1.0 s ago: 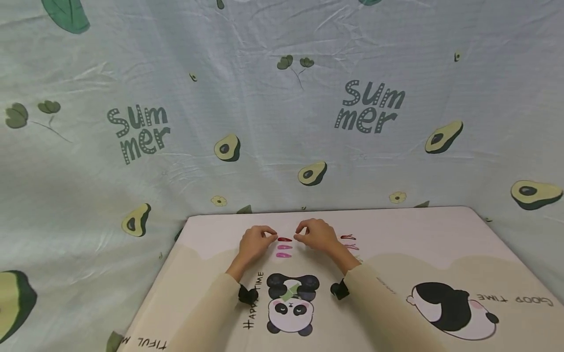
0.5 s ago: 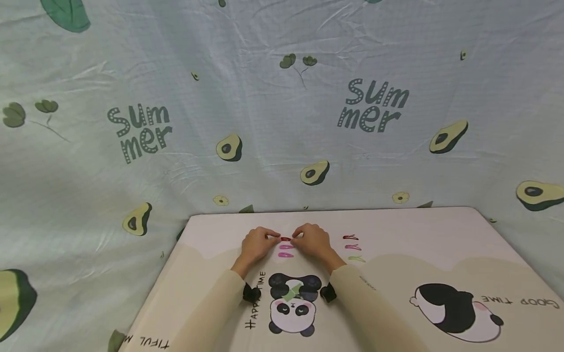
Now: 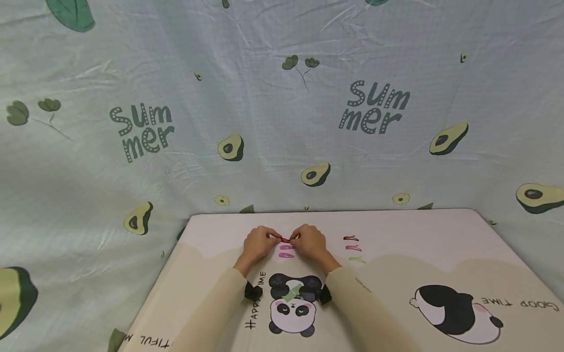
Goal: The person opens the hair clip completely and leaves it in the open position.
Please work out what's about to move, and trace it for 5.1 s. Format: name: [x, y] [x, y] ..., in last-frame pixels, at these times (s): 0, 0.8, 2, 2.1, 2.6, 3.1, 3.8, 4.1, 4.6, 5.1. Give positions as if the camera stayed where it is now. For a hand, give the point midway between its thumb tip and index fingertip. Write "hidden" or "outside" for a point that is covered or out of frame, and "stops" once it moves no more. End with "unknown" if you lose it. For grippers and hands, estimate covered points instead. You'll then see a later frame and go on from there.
red snap hair clip: [285, 241] [285, 232] [323, 251] [325, 252] [332, 255] stops
left hand: [276, 239] [277, 230] [313, 251] [315, 252] [321, 254] [324, 259] [322, 258] stops
right hand: [288, 241] [289, 232] [328, 253] [330, 255] [336, 257] stops

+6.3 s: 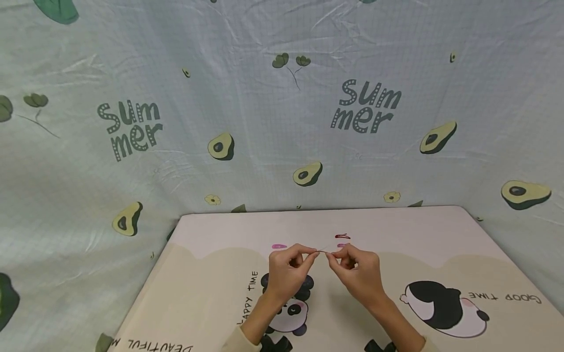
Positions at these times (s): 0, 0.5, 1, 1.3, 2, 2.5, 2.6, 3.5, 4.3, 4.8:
red snap hair clip: [323, 251] [323, 252] [324, 251] [324, 251] [323, 251] [323, 251] [324, 250] [327, 229] [323, 236] [322, 236]
left hand: [314, 254] [315, 254] [315, 254] [315, 254] [314, 254] [314, 253] [314, 253] [318, 229] [313, 234] [311, 235]
right hand: [327, 258] [328, 257] [328, 255] [327, 256] [327, 257] [328, 257] [328, 256] [332, 232] [326, 238] [325, 238]

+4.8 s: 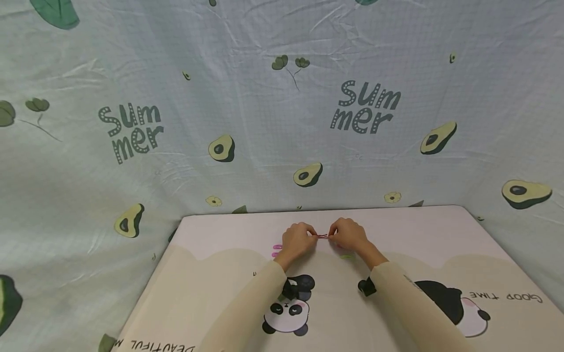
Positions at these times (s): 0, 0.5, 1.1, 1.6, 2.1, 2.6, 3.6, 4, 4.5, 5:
pink snap hair clip: [279, 246] [279, 246] [279, 246] [279, 246] [279, 246] [279, 246] [280, 247] [280, 247] [288, 239] [303, 235]
left hand: [312, 236] [311, 236] [312, 237] [302, 229] [279, 229] [269, 244] [272, 245] [272, 245] [278, 237] [292, 234]
right hand: [326, 238] [325, 239] [327, 237] [325, 227] [301, 232] [287, 243] [283, 247] [284, 247] [291, 238] [307, 236]

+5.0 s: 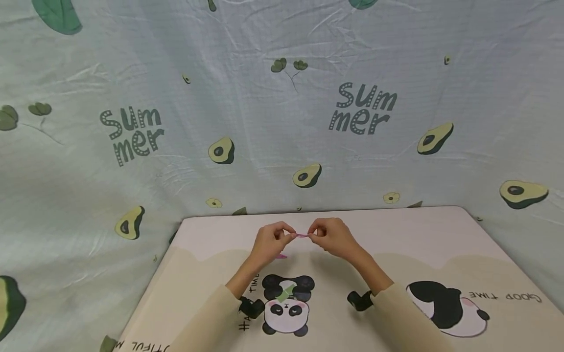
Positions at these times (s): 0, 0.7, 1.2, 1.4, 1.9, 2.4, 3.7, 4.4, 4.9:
pink snap hair clip: [301, 236] [322, 247] [327, 250] stops
left hand: [292, 235] [312, 246] [319, 249] [320, 250] [320, 254] stops
right hand: [306, 237] [327, 250] [331, 255] stops

